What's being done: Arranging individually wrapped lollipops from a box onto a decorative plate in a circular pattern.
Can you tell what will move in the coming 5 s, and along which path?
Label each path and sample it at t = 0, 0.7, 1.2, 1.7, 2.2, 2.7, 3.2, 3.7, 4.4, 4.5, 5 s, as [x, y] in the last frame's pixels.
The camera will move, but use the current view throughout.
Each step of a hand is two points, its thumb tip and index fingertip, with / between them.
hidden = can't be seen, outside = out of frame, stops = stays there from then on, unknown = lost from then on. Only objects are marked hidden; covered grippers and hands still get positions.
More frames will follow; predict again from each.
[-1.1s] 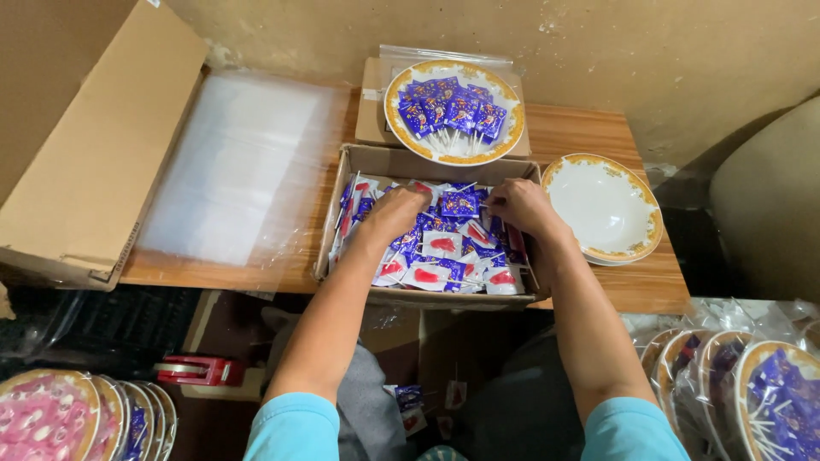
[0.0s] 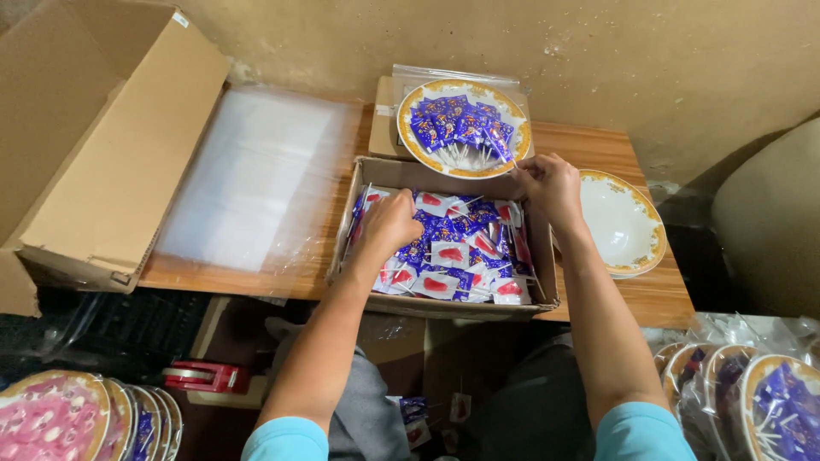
purple wrapped lollipop: [500, 137] [495, 121] [480, 123] [475, 132] [475, 132] [475, 132] [475, 132] [475, 132] hidden hidden hidden
purple wrapped lollipop: hidden hidden hidden hidden hidden hidden hidden [496, 157] [510, 125] [510, 123] [492, 126]
purple wrapped lollipop: hidden hidden hidden hidden hidden hidden hidden [410, 203] [461, 140] [469, 141] [439, 124]
left hand: [411, 223]/[410, 219] [432, 173]/[433, 159] [456, 155]/[451, 142] [424, 148]/[428, 142] [416, 202]/[423, 199] [430, 220]/[436, 217] [429, 229]/[428, 226] [393, 207]/[399, 206] [448, 163]/[453, 158] [456, 163]/[460, 157] [454, 142]/[454, 138]
right hand: [514, 174]/[518, 167] [516, 137]/[516, 137] [488, 146]/[492, 141] [509, 152]/[507, 149] [508, 208]/[504, 207] [483, 206]/[475, 201] [484, 211]/[490, 208] [523, 185]/[518, 182] [530, 144]/[526, 135] [533, 142]/[529, 132] [492, 145]/[490, 140]

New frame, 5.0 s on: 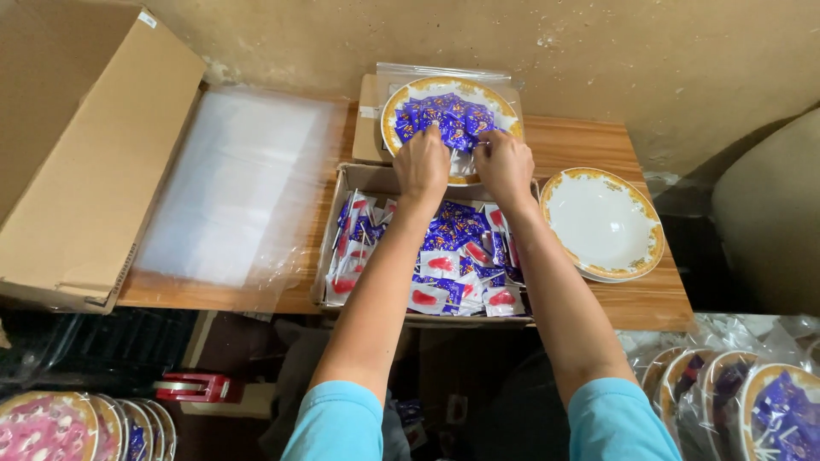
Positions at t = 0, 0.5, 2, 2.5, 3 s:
gold-rimmed plate of purple lollipops: [451, 129] [453, 128] [456, 135] [454, 136] [454, 148]
purple wrapped lollipop: [479, 125] [484, 132] [487, 137] [485, 141] [488, 158]
purple wrapped lollipop: [423, 127] [423, 142] [424, 140] [420, 139] [419, 149]
clear plastic bag: [445, 76] [445, 76] [448, 78] [444, 81] [443, 92]
left hand: [439, 145]/[439, 140] [405, 144]/[384, 99] [398, 126]/[393, 110] [399, 145]/[389, 105] [401, 163]/[375, 115]
right hand: [479, 147]/[478, 141] [509, 148]/[539, 127] [508, 141]/[525, 124] [502, 164]/[534, 131] [506, 166]/[509, 156]

